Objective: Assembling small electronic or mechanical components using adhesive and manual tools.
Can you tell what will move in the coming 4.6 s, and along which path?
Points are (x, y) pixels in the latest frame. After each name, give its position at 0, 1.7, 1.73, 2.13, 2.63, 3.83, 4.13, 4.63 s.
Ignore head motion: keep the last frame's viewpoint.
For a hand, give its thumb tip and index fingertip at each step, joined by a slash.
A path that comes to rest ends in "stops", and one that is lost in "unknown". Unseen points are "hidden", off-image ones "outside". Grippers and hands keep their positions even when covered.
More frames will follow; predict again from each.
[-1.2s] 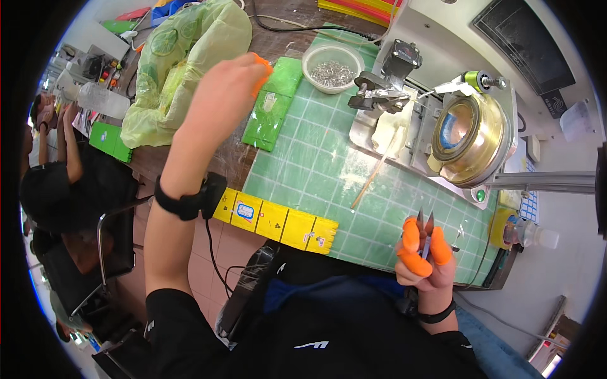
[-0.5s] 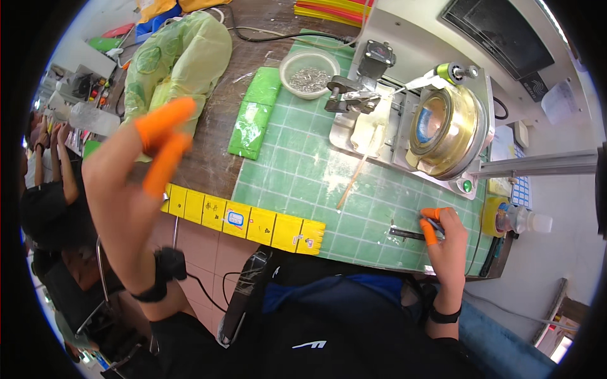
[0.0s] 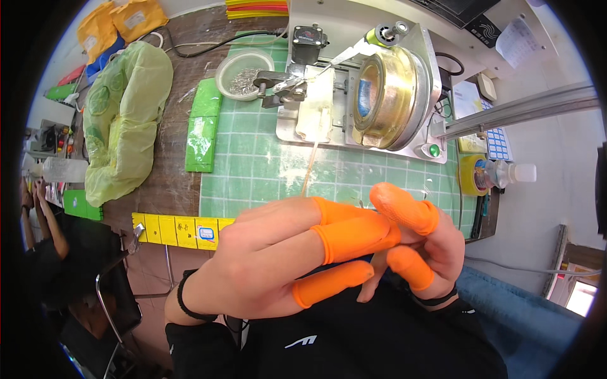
left hand: (357, 269)/(372, 227) (319, 304)/(330, 271) (319, 307)/(333, 272) (304, 289)/(294, 269) (303, 261)/(310, 211) (313, 271)/(338, 263) (297, 238)/(318, 210) (272, 109)/(292, 68)
right hand: (377, 257)/(363, 192) (317, 262)/(309, 234) (318, 264)/(309, 234) (320, 274)/(303, 255) (310, 267)/(295, 250) (297, 258)/(285, 205) (286, 204)/(286, 155) (322, 92)/(315, 87)

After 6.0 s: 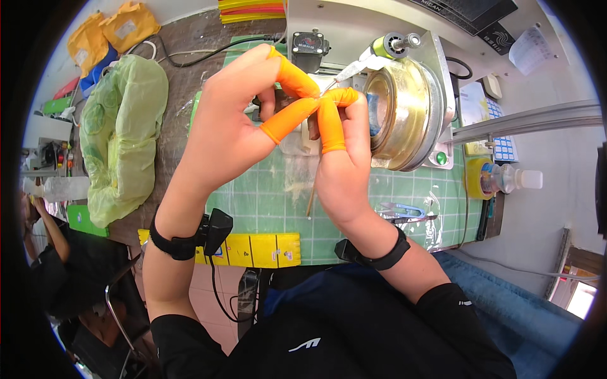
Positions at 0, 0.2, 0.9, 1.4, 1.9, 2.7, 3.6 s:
white needle-tip glue bottle: (526, 179) (526, 179) (526, 179) (572, 195) (497, 114) (486, 102) (485, 106)
tiny wire component: (321, 96) (316, 101) hidden hidden (330, 137) stops
left hand: (299, 107)/(299, 95) (303, 112)/(305, 94) (292, 140)/(291, 134) (304, 141)/(307, 127) (309, 144)/(312, 128) stops
right hand: (322, 105)/(323, 98) (321, 113)/(323, 106) (517, 204)/(526, 190) (584, 214)/(579, 183) (535, 132)/(483, 70) (506, 108)/(489, 72) (512, 105)/(490, 74)

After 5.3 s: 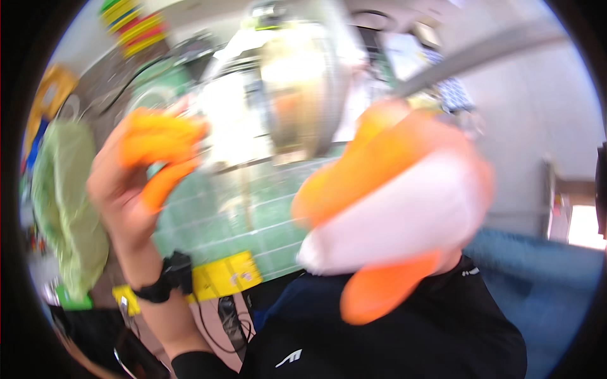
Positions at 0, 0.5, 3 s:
white needle-tip glue bottle: (394, 218) (464, 196) (459, 164)
blue lighter: hidden (466, 161) (459, 225)
left hand: (196, 165)/(184, 148) (121, 149)/(125, 138) (114, 134)/(115, 113)
right hand: (347, 282)/(364, 161) (459, 200)/(465, 193) (455, 220)/(444, 218)

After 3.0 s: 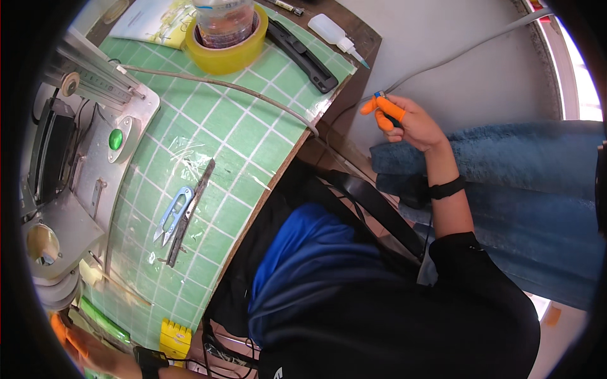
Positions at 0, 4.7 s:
blue lighter: (387, 109) (419, 65)
right hand: (383, 101)/(367, 109) (414, 46)/(399, 55)

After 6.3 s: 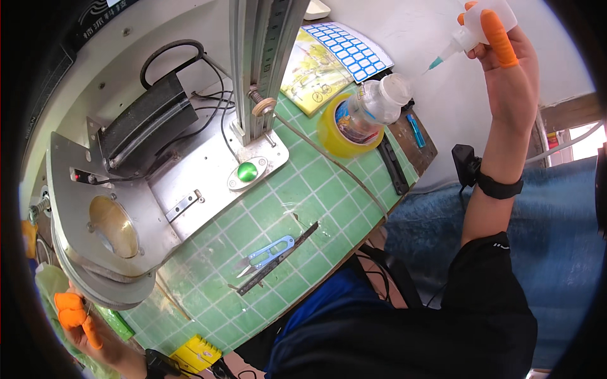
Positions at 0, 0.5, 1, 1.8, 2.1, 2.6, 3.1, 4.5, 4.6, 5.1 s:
white needle-tip glue bottle: (482, 25) (469, 34) (415, 71) (43, 186) (52, 276) (83, 214) (58, 306) (412, 74) stops
left hand: (85, 316)/(77, 302) (85, 322)/(82, 314) (96, 316)/(89, 309) (107, 303)/(94, 299) (110, 306)/(96, 301) (109, 307)/(96, 302) (112, 308)/(98, 304) (90, 301)/(86, 295) (90, 297)/(85, 292) (87, 290)/(84, 288)
right hand: (494, 18)/(475, 10) (470, 36)/(461, 15) (407, 83)/(401, 64) unknown

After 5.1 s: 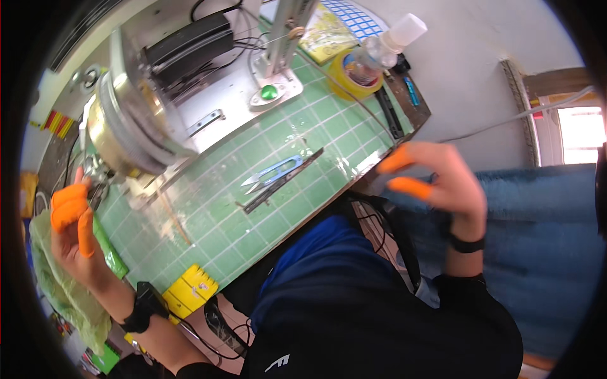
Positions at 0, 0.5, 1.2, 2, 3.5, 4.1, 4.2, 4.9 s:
long black tweezers: (284, 180) (285, 191) (249, 224) (100, 148) (89, 170) (89, 191) (90, 189) hidden
left hand: (86, 211)/(84, 206) (98, 211)/(89, 203) (107, 209)/(96, 202) stops
right hand: (396, 183)/(395, 167) (295, 193)/(288, 183) (240, 274)/(232, 225) (76, 194)/(77, 98) (65, 242)/(85, 146) (76, 278)/(87, 167) (83, 281)/(88, 173) (420, 263)/(47, 156)

